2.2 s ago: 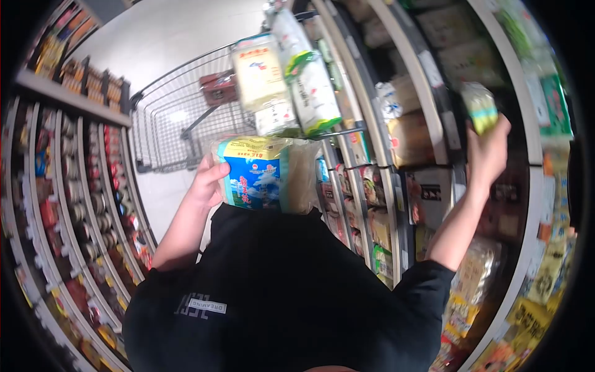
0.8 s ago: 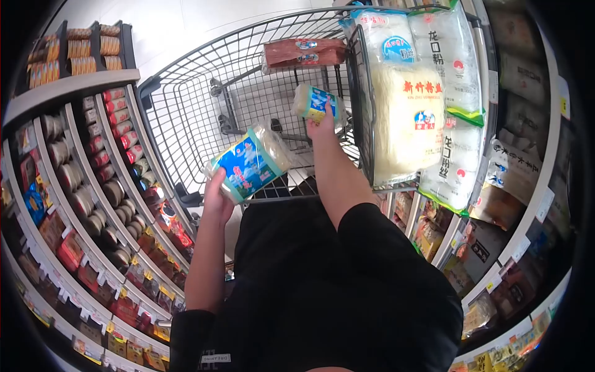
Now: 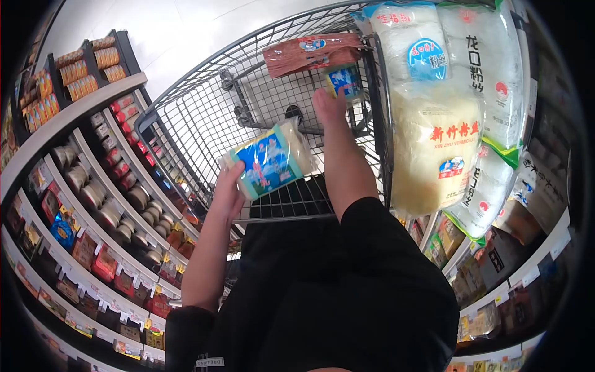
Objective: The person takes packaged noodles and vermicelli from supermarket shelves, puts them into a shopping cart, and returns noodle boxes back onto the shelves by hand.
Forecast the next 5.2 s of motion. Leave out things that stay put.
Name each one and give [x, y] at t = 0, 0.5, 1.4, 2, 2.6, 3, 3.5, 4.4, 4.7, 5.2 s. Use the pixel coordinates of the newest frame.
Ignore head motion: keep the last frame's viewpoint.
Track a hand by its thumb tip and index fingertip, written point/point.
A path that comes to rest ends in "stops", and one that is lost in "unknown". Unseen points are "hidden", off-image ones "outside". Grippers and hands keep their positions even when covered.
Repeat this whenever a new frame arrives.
blue-label vermicelli pack: [270, 161] [299, 119] [347, 86] [355, 105] stops
left hand: [240, 161]/[246, 150] [294, 103]/[291, 101] [312, 183]/[307, 169] [322, 204]/[315, 191] [348, 227]/[345, 204] [357, 227]/[365, 211] [356, 228]/[364, 214] [516, 320]/[525, 309] [518, 319]/[522, 311] [512, 322]/[531, 314]
right hand: [345, 87]/[326, 85] [317, 124]/[316, 118] [350, 98]/[352, 96] [311, 158]/[314, 150] [390, 243]/[394, 229] [410, 238]/[414, 226] [440, 263]/[445, 253] [507, 326]/[505, 318] [507, 328]/[506, 320] [495, 338]/[493, 343]

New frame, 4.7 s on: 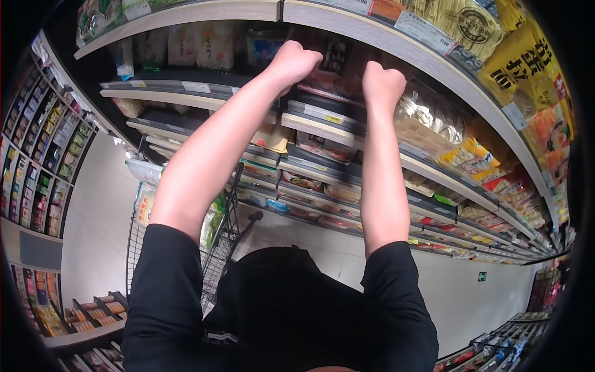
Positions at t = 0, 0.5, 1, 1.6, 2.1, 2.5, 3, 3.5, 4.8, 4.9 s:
reddish-brown noodle box: [340, 63] [341, 66] [321, 89] [107, 224] [123, 291] [148, 287] [144, 274] [144, 269] [128, 266] [128, 266]
wire shopping cart: [212, 256] [212, 256] [212, 256] [212, 256] [212, 256] [212, 256] [212, 256] [212, 256] [212, 256] [142, 247]
left hand: [318, 59]/[313, 60] [303, 75]/[291, 42] [285, 103]/[273, 46] [104, 264]/[95, 231] [116, 314]/[118, 307] [141, 302]/[145, 300] [137, 286]/[140, 286] [140, 281]/[140, 287] [160, 245]/[160, 240] [160, 244]/[161, 239]
right hand: [369, 62]/[373, 74] [368, 84]/[407, 76] [361, 115]/[410, 89] [162, 213]/[136, 166] [137, 287]/[121, 263] [168, 279]/[163, 265] [172, 279]/[174, 271] unknown

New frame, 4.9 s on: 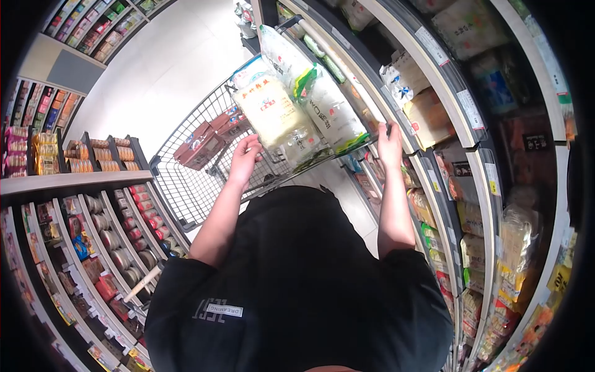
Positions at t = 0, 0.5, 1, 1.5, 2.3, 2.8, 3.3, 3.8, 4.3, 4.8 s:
reddish-brown noodle box: [198, 146] [198, 146] [201, 129] [188, 146] [519, 255] [546, 218] [545, 197] [541, 198] [534, 177] [541, 179]
left hand: [257, 144]/[259, 138] [226, 143]/[225, 141] [198, 138]/[192, 141] [171, 155]/[166, 149] [317, 135]/[361, 103] [469, 114]/[478, 83] [508, 155]/[515, 129] [523, 156]/[525, 132] [528, 156]/[532, 144] [516, 147]/[514, 121]
right hand: [380, 123]/[389, 120] [380, 121]/[386, 116] [372, 160]/[368, 166] [369, 154]/[368, 157] [354, 217]/[437, 144] [518, 228]/[553, 244] [517, 204]/[544, 211] [518, 195]/[536, 207] [516, 182]/[524, 188] [518, 183]/[530, 186]

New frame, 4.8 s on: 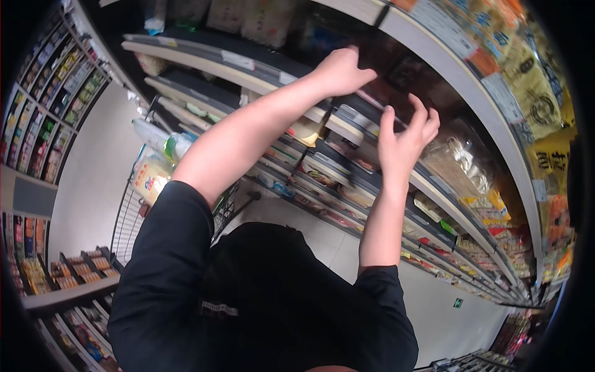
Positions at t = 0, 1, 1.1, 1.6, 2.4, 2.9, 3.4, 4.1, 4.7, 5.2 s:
reddish-brown noodle box: hidden [148, 203] [148, 202] [150, 202] [84, 253] [160, 206] [370, 101] [406, 98] [410, 102] [415, 104]
left hand: [371, 77]/[356, 55] [150, 224]/[143, 220] [147, 221]/[136, 215] [140, 215]/[140, 211] [73, 288]/[73, 281] [76, 253]/[88, 236] [313, 140]/[310, 85] [372, 101]/[362, 66] [384, 89]/[368, 62] [396, 93]/[371, 71]
right hand: [389, 110]/[410, 100] [167, 216]/[165, 215] [167, 220]/[167, 219] [175, 223]/[176, 222] [144, 254]/[123, 225] [203, 227]/[202, 149] [400, 175]/[463, 133] [422, 135]/[469, 131] [422, 130]/[464, 133] [393, 134]/[424, 114]

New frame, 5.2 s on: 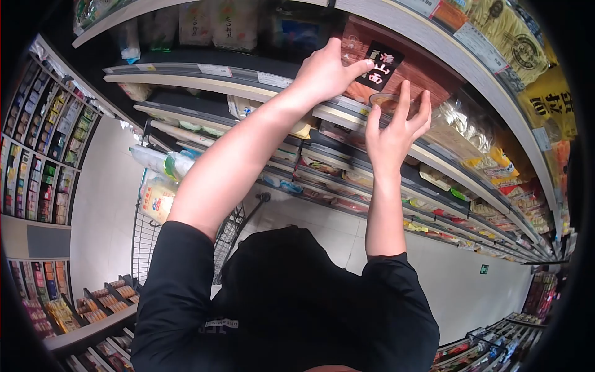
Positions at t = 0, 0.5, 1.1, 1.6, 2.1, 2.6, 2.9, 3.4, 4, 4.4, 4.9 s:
reddish-brown noodle box: [395, 74] [383, 78] stops
pale yellow vermicelli bag: [159, 202] [159, 202] [160, 206] [168, 206] [159, 209] [157, 205] [148, 202] [120, 194] [107, 151] [122, 125] [132, 107]
wire shopping cart: [177, 232] [177, 232] [177, 232] [177, 232] [161, 232] [141, 227] [130, 222] [100, 187] [100, 187] [100, 187] [138, 205]
left hand: [371, 67]/[344, 52] [353, 88]/[316, 49] [165, 221]/[152, 216] [148, 200]/[134, 189] [142, 201]/[145, 196] [140, 200]/[146, 190] [137, 199]/[139, 184] [115, 197]/[110, 176] [115, 174]/[107, 135] [120, 149]/[104, 126] [122, 196]/[117, 189]
right hand: [379, 109]/[405, 82] [361, 109]/[386, 96] [238, 167]/[249, 148] [231, 157]/[240, 149] [217, 159]/[226, 153] [206, 154]/[217, 148] [200, 151]/[211, 145] [193, 149]/[200, 137] [138, 180]/[127, 130] [143, 140]/[135, 102] [151, 113]/[140, 91]

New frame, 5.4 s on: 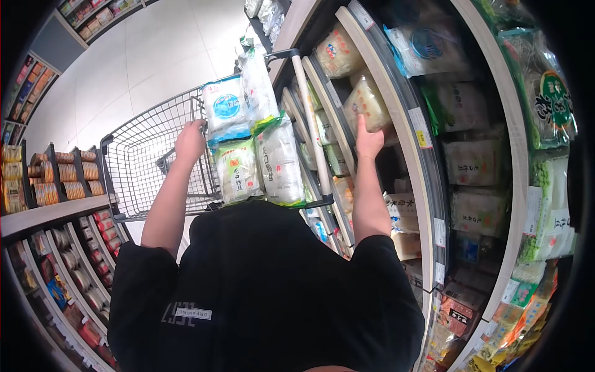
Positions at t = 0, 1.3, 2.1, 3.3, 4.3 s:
pale yellow vermicelli bag: [368, 105] hidden [352, 92] stops
white vermicelli bag with green ends: [281, 161] [281, 161] [272, 126] [187, 168] [234, 131]
white vermicelli bag with green ends: [258, 85] [258, 85] [258, 85] [225, 57] [361, 165]
wire shopping cart: [205, 156] [188, 155] [185, 141] stops
left hand: [196, 135]/[202, 124] [179, 131]/[185, 124] [182, 118]/[174, 99] [152, 184]/[171, 163] [208, 136]/[242, 127]
right hand: [356, 117]/[379, 117] [351, 98]/[363, 101] [266, 125]/[285, 118] [221, 74]/[242, 61] [371, 190]/[391, 181]

